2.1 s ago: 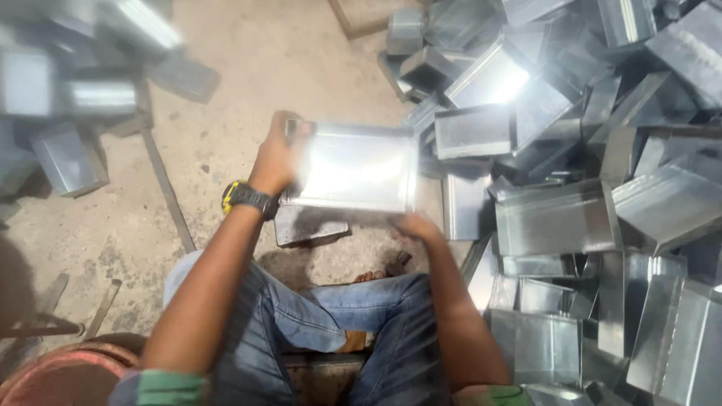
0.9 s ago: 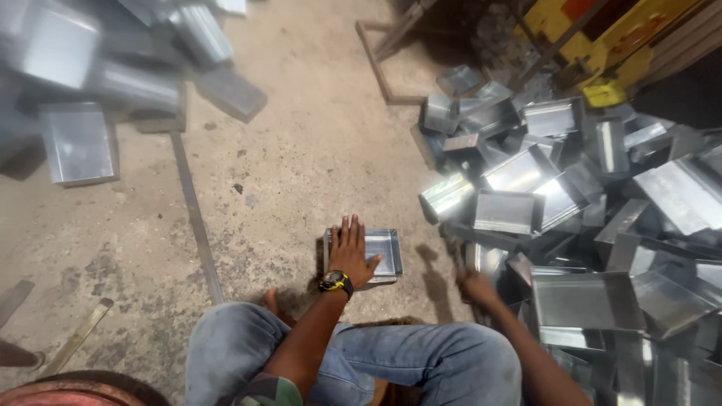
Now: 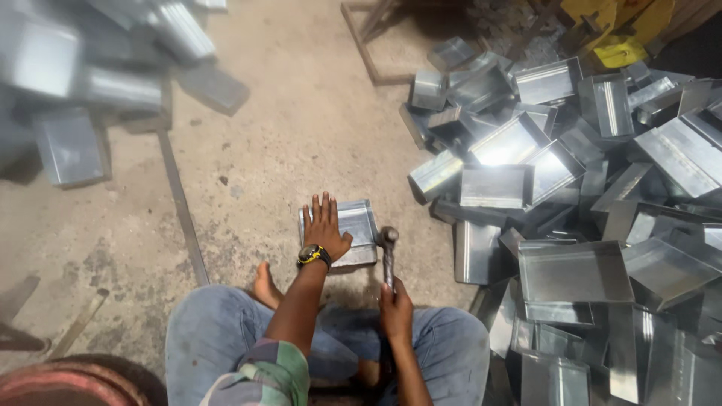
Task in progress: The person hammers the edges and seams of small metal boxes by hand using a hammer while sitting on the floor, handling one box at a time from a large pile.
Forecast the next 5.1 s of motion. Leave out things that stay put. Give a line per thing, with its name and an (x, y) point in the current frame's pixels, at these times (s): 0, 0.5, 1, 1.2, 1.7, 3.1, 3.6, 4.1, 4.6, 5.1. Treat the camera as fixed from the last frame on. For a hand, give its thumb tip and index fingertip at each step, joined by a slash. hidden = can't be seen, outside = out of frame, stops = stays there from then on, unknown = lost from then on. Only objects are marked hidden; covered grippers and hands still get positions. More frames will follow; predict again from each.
ball-peen hammer: (388, 262) (416, 243) (387, 241) (402, 238) (420, 252) (427, 243) (409, 244) (411, 244) (403, 268) (386, 243)
shallow sheet-metal box: (338, 227) (342, 238) (341, 249) (351, 235) (341, 224) (342, 233) (343, 235) (344, 233) (349, 241) (359, 237)
left hand: (347, 238)/(330, 200) (347, 250)/(332, 207) (343, 233)/(333, 220) (334, 235)/(326, 212) (350, 239)/(338, 196) (348, 235)/(344, 221) (345, 236)/(342, 222) (348, 240)/(344, 222) (331, 238)/(327, 201) (336, 251)/(327, 235)
right hand: (389, 285)/(391, 276) (410, 268)/(405, 259) (391, 263)/(389, 257) (400, 258)/(398, 253) (405, 275)/(404, 267) (421, 268)/(417, 263) (406, 268)/(407, 263) (408, 269)/(401, 270) (397, 289)/(413, 262) (360, 258)/(374, 236)

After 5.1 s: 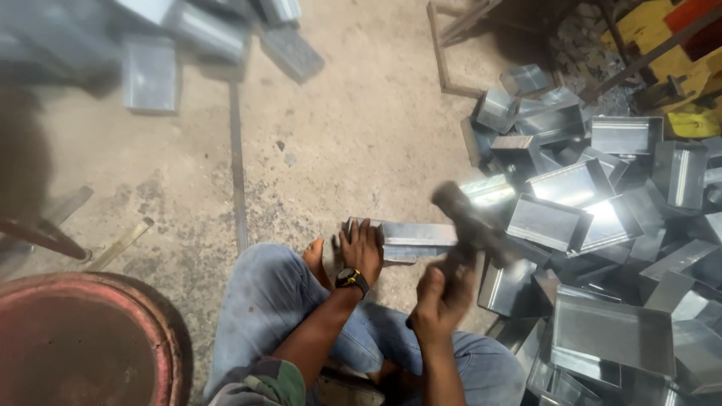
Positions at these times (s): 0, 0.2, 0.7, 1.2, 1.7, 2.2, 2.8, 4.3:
ball-peen hammer: (463, 257) (408, 237) (423, 260) (450, 265) (405, 256) (464, 262) (469, 261) (476, 256)
shallow sheet-metal box: (404, 238) (407, 234) (402, 235) (392, 234) (399, 233) (403, 226) (378, 232) (367, 246)
left hand: (378, 245)/(372, 227) (378, 246)/(371, 226) (377, 247)/(367, 224) (372, 247)/(362, 221) (372, 247)/(362, 220) (374, 222)/(373, 201) (410, 240)/(408, 218) (355, 227)/(356, 229)
right hand: (431, 265)/(451, 246) (410, 255)/(420, 224) (409, 281)/(422, 255) (428, 284)/(450, 262) (404, 281)/(415, 252) (451, 282)/(474, 260) (458, 280)/(482, 260) (461, 274)/(484, 256)

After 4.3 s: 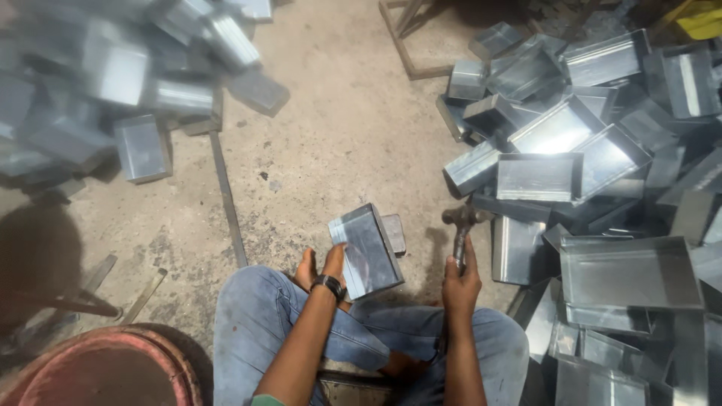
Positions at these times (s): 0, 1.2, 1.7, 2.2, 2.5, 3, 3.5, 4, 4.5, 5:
ball-peen hammer: (461, 239) (507, 266) (498, 263) (497, 254) (471, 247) (452, 250) (443, 252) (435, 257) (465, 253) (431, 257)
shallow sheet-metal box: (538, 178) (538, 178) (473, 192) (388, 230) (378, 233) (383, 238) (381, 237) (381, 225) (379, 225) (379, 238)
left hand: (348, 236)/(352, 237) (491, 226)/(505, 192) (448, 227)/(441, 219) (367, 240)/(359, 236) (361, 242)/(333, 215) (353, 231)/(351, 223) (367, 221)/(341, 202) (391, 231)/(375, 194) (387, 236)/(374, 195) (390, 248)/(374, 202)
right hand: (450, 260)/(470, 237) (487, 280)/(514, 270) (479, 275)/(506, 265) (479, 261)/(505, 249) (459, 258)/(480, 241) (443, 264)/(458, 246) (439, 269)/(451, 246) (436, 279)/(448, 257) (451, 278)/(469, 257) (431, 277)/(438, 251)

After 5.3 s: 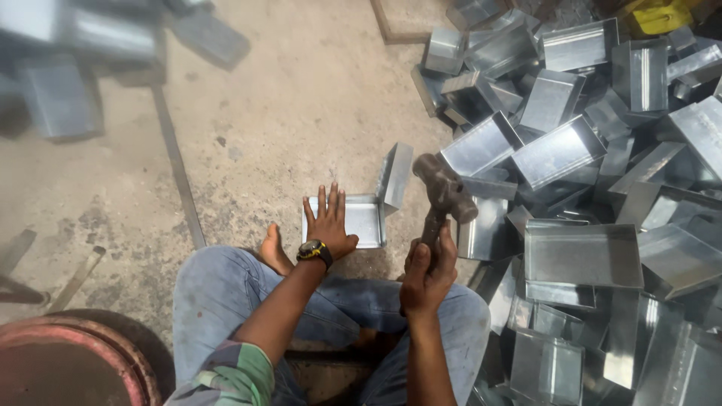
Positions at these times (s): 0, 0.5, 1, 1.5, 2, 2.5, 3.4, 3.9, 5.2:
ball-peen hammer: (437, 217) (424, 223) (422, 228) (423, 214) (404, 227) (408, 228) (423, 215) (399, 210) (342, 211)
shallow sheet-metal box: (344, 222) (345, 224) (352, 222) (345, 196) (344, 192) (344, 218) (337, 201) (333, 195) (366, 202)
left hand: (350, 237)/(338, 187) (354, 235)/(340, 190) (335, 204)/(328, 195) (354, 206)/(334, 163) (353, 205)/(336, 161) (353, 235)/(336, 187) (339, 202)/(342, 189) (347, 206)/(337, 184) (333, 216)/(324, 197)
right hand: (419, 244)/(432, 220) (418, 250)/(430, 227) (417, 246)/(427, 227) (420, 241)/(433, 219) (403, 249)/(411, 226) (407, 251)/(417, 229) (419, 243)/(430, 221) (402, 237)/(408, 213) (355, 240)/(353, 208)

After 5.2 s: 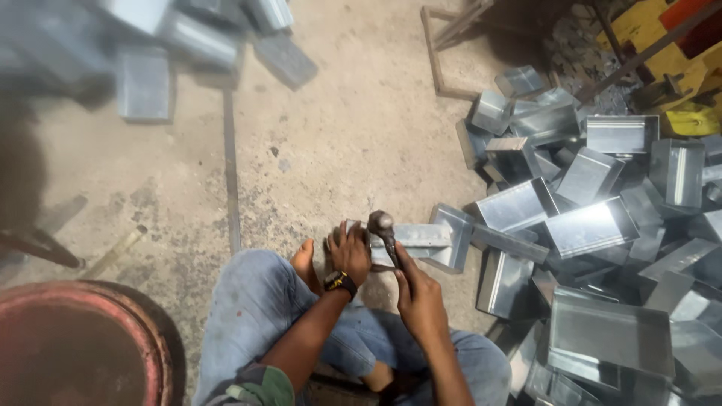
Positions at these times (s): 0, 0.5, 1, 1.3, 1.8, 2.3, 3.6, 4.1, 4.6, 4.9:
ball-peen hammer: (389, 242) (405, 259) (469, 258) (445, 244) (498, 265) (470, 266) (473, 268) (478, 292) (476, 291) (463, 280)
shallow sheet-metal box: (399, 238) (394, 235) (384, 232) (384, 222) (378, 238) (382, 237) (325, 84) hidden hidden hidden
shallow sheet-metal box: (451, 237) (451, 237) (451, 237) (451, 237) (451, 237) (451, 237) (451, 237) (451, 237) (510, 221) (470, 254)
left hand: (365, 244)/(360, 225) (364, 249)/(356, 225) (380, 224)/(384, 215) (378, 214)/(380, 204) (375, 236)/(378, 227) (381, 237)/(382, 227) (292, 90)/(293, 91) (410, 241)/(415, 223) (409, 248)/(410, 245) (414, 263)/(396, 251)
right hand: (397, 272)/(401, 242) (399, 285)/(412, 262) (453, 292)/(475, 267) (439, 271)/(453, 246) (481, 298)/(507, 276) (460, 292)/(477, 270) (460, 287)/(478, 272) (463, 304)/(481, 296) (458, 300)/(477, 293) (448, 291)/(466, 280)

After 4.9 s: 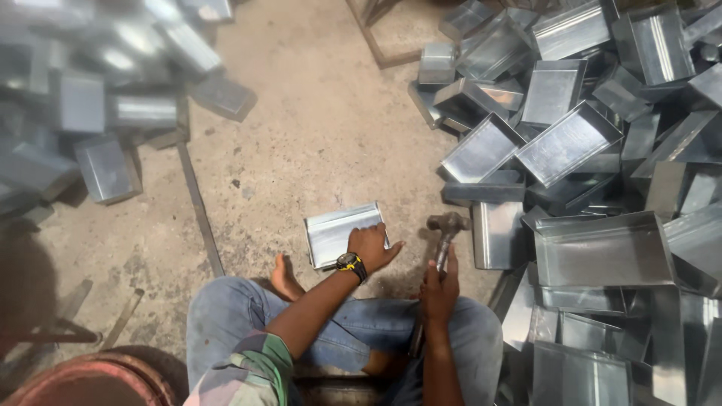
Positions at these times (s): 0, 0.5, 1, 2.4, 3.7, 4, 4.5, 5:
ball-peen hammer: (444, 245) (434, 243) (430, 241) (421, 239) (425, 241) (422, 248) (432, 234) (422, 239)
shallow sheet-metal box: (345, 235) (349, 222) (352, 220) (351, 231) (352, 251) (349, 253) (342, 228) (342, 230)
left hand: (397, 243)/(379, 236) (364, 217)/(342, 191) (365, 216)/(348, 190) (377, 238)/(356, 203) (371, 262)/(353, 221) (359, 241)/(353, 221) (365, 235)/(359, 216) (364, 232)/(356, 216)
right hand: (430, 262)/(449, 243) (425, 274)/(439, 247) (425, 276)/(436, 250) (422, 266)/(431, 243) (420, 273)/(430, 249) (420, 268)/(427, 246) (432, 271)/(444, 244) (425, 268)/(431, 244)

